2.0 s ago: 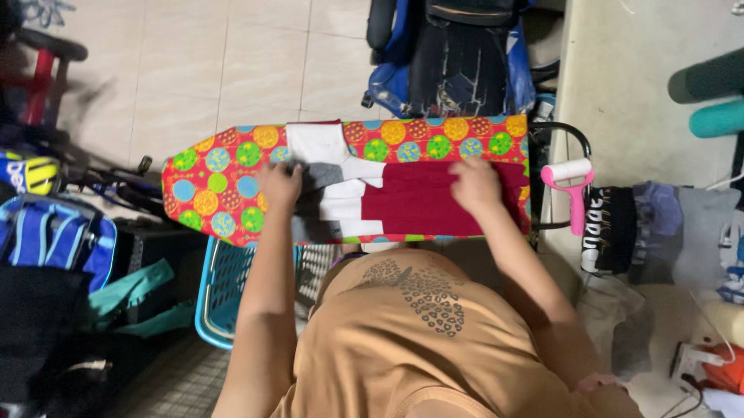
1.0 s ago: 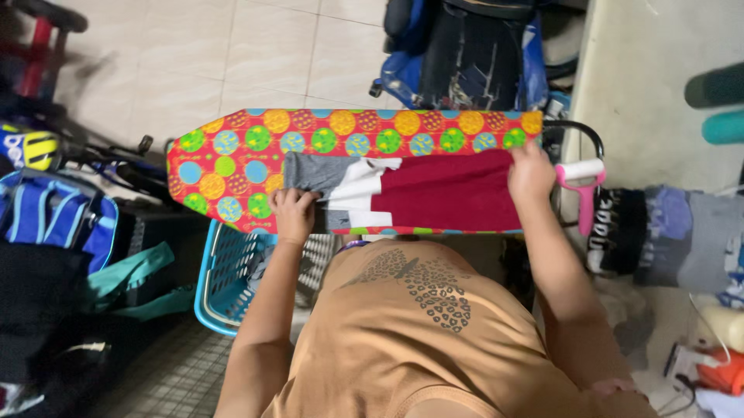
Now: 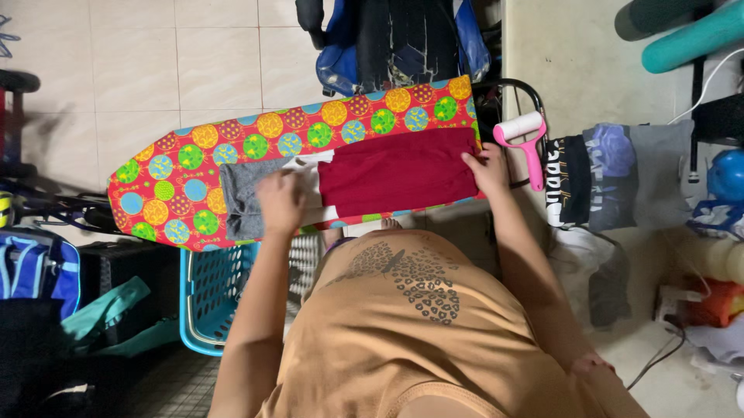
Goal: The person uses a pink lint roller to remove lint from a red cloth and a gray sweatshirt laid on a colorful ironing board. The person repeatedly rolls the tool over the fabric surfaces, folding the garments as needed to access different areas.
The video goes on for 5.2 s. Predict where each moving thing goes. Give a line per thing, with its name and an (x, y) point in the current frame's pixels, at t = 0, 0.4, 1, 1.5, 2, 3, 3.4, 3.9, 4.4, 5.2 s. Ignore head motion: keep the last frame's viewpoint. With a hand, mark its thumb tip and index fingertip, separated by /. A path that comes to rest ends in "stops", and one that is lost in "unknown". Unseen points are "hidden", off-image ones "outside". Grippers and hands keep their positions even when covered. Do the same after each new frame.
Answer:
red, white and gray shirt: (355, 180) (347, 172) (347, 172) (347, 172) (347, 172) (356, 176) (343, 179) (299, 194) (254, 198) (220, 197)
pink lint roller: (525, 139) (519, 133) (450, 140) (489, 134) (456, 147) (529, 155) stops
left hand: (303, 198)/(298, 176) (325, 181)/(311, 156) (417, 170)/(407, 138) (416, 172)/(407, 138) unknown
right hand: (466, 157)/(485, 146) (481, 148)/(502, 136) (456, 143)/(465, 145) (495, 134)/(508, 141) (464, 146)/(473, 157) (454, 167)/(475, 151) (422, 164)/(438, 136) (367, 182)/(384, 159) (324, 203)/(335, 177) (275, 193)/(284, 169)

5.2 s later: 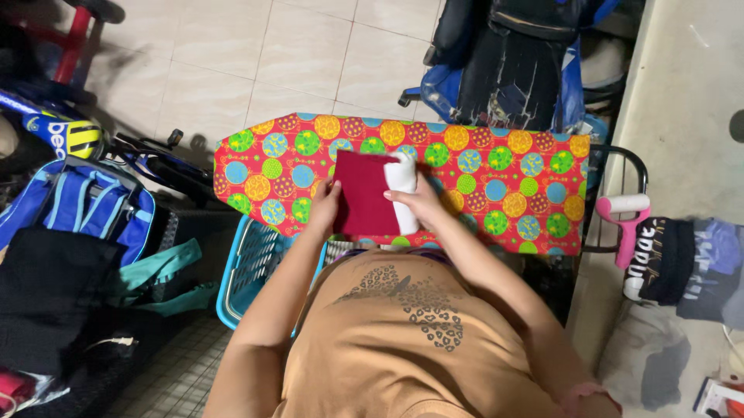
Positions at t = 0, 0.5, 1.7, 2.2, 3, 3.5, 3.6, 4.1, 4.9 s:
red, white and gray shirt: (374, 194) (397, 175) (417, 198) (666, 264) outside (689, 156) stops
gray sweatshirt: (301, 263) (301, 263) (301, 263) (301, 263) (301, 263) (301, 263) (301, 263) (301, 263) (351, 255)
left hand: (338, 182)/(334, 177) (341, 160)/(344, 163) (397, 192)/(388, 196) (618, 259)/(615, 229) outside/(736, 251) (555, 272)/(554, 266) (532, 268)/(528, 263) (393, 268)/(393, 264) (338, 305)/(323, 300)
right hand: (386, 194)/(395, 173) (398, 239)/(386, 213) (432, 209)/(430, 199) (633, 288)/(654, 280) (711, 320)/(714, 316) (586, 332)/(583, 328) (574, 333)/(573, 330) (453, 331)/(452, 326) (377, 282)/(372, 276)

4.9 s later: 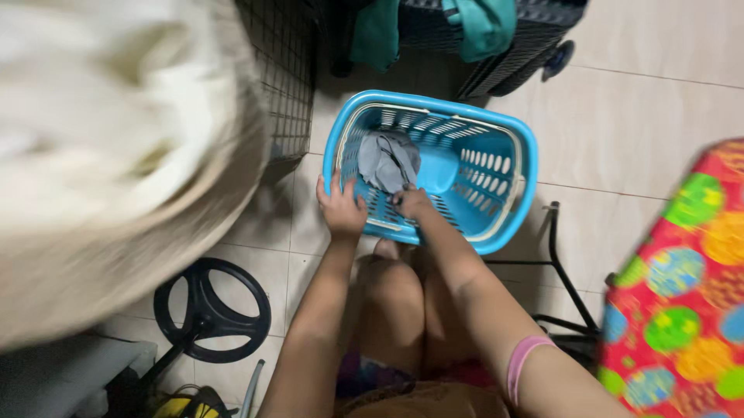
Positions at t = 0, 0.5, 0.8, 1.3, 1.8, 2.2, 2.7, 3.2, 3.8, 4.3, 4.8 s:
gray sweatshirt: (388, 161) (368, 165) (423, 176) (636, 171) outside (689, 138) (724, 27) outside outside outside outside
left hand: (359, 198)/(353, 180) (375, 213)/(359, 178) (412, 201)/(421, 183) (532, 143)/(553, 128) (689, 146)/(728, 114) outside outside outside outside (743, 79)/outside outside
right hand: (394, 209)/(394, 200) (372, 192)/(379, 203) (456, 221)/(473, 199) (690, 197)/(691, 178) outside (639, 160)/(630, 146) (682, 80)/(679, 56) outside outside outside (714, 170)/outside

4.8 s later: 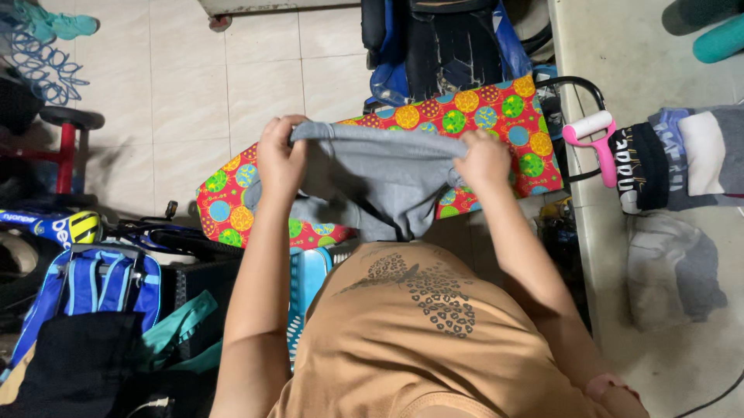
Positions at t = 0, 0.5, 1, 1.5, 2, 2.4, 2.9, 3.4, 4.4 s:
gray sweatshirt: (374, 174) (364, 164) (375, 146) (353, 201) (378, 208) (387, 182) (381, 171) (390, 168) (403, 176)
left hand: (300, 138)/(303, 124) (260, 148)/(260, 131) (247, 132)/(245, 106) (276, 216)/(275, 199) (331, 214)/(320, 222) (309, 154)/(319, 152) (308, 157)/(271, 147) (317, 194)/(303, 188) (465, 163)/(470, 152)
right hand: (458, 160)/(463, 141) (461, 156)/(461, 130) (512, 94)/(509, 77) (435, 201)/(448, 184) (474, 186)/(475, 174) (497, 117)/(498, 110) (444, 123)/(462, 102) (477, 165)/(492, 148) (585, 153)/(595, 144)

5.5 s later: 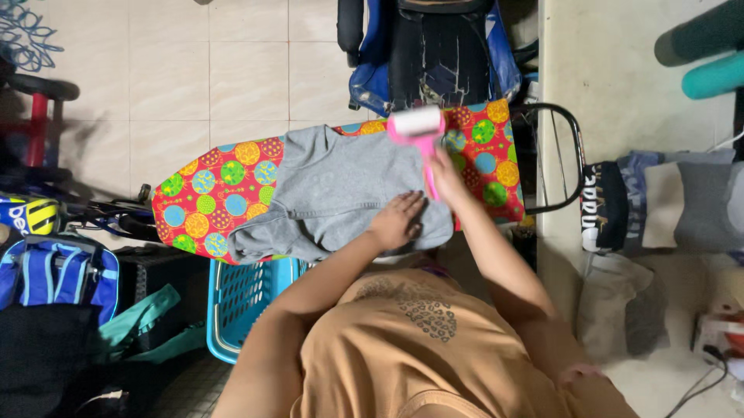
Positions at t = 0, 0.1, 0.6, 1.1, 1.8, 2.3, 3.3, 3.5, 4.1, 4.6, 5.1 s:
pink lint roller: (420, 134) (411, 177) (389, 126) (377, 180) (350, 181) (293, 148) (314, 123) (342, 136) (338, 127) (387, 139) (382, 205)
gray sweatshirt: (349, 192) (349, 192) (349, 192) (349, 192) (349, 192) (349, 192) (349, 192) (349, 192) (347, 197) (356, 195) (321, 206)
left hand: (417, 228)/(422, 198) (404, 230)/(409, 200) (397, 241)/(403, 208) (359, 235)/(363, 206) (340, 227)/(336, 203) (329, 235)/(327, 212) (325, 233)/(329, 215) (325, 231)/(329, 214) (320, 227)/(325, 209) (300, 172)/(283, 170) (285, 181)/(287, 173)
right hand: (429, 157)/(425, 160) (423, 198)/(420, 196) (391, 136)/(388, 137) (385, 198)/(384, 197) (373, 194)/(368, 188) (306, 157)/(305, 159) (334, 133)/(327, 140) (367, 149)/(361, 154) (348, 135)/(348, 139) (401, 170)/(406, 151) (404, 232)/(399, 215)

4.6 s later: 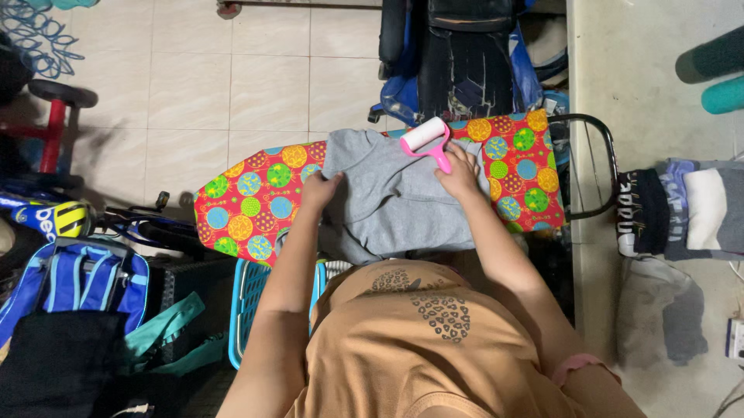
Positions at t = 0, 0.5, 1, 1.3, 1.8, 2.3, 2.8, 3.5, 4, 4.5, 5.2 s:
pink lint roller: (429, 143) (425, 207) (363, 152) (336, 185) (438, 175) (383, 186) (439, 190) (401, 184) (458, 181) (451, 184) (390, 176)
gray sweatshirt: (398, 197) (369, 207) (364, 243) (325, 263) (369, 237) (353, 217) (352, 219) (354, 220) (356, 217) (359, 210) (350, 212)
left hand: (339, 174)/(320, 173) (331, 182)/(332, 174) (346, 223)/(348, 207) (295, 235)/(294, 219) (310, 213)/(302, 202) (328, 181)/(321, 178) (329, 185)/(323, 183) (330, 182)/(324, 180) (330, 182)/(323, 180) (337, 165)/(332, 163) (279, 134)/(278, 135)
right hand: (437, 174)/(443, 155) (442, 236)/(437, 219) (383, 194)/(367, 170) (371, 215)/(344, 193) (469, 210)/(459, 191) (394, 191)/(397, 192) (449, 193)/(461, 193) (409, 189)/(425, 186) (468, 182)/(486, 188) (450, 215)/(458, 208) (417, 183)/(414, 178)

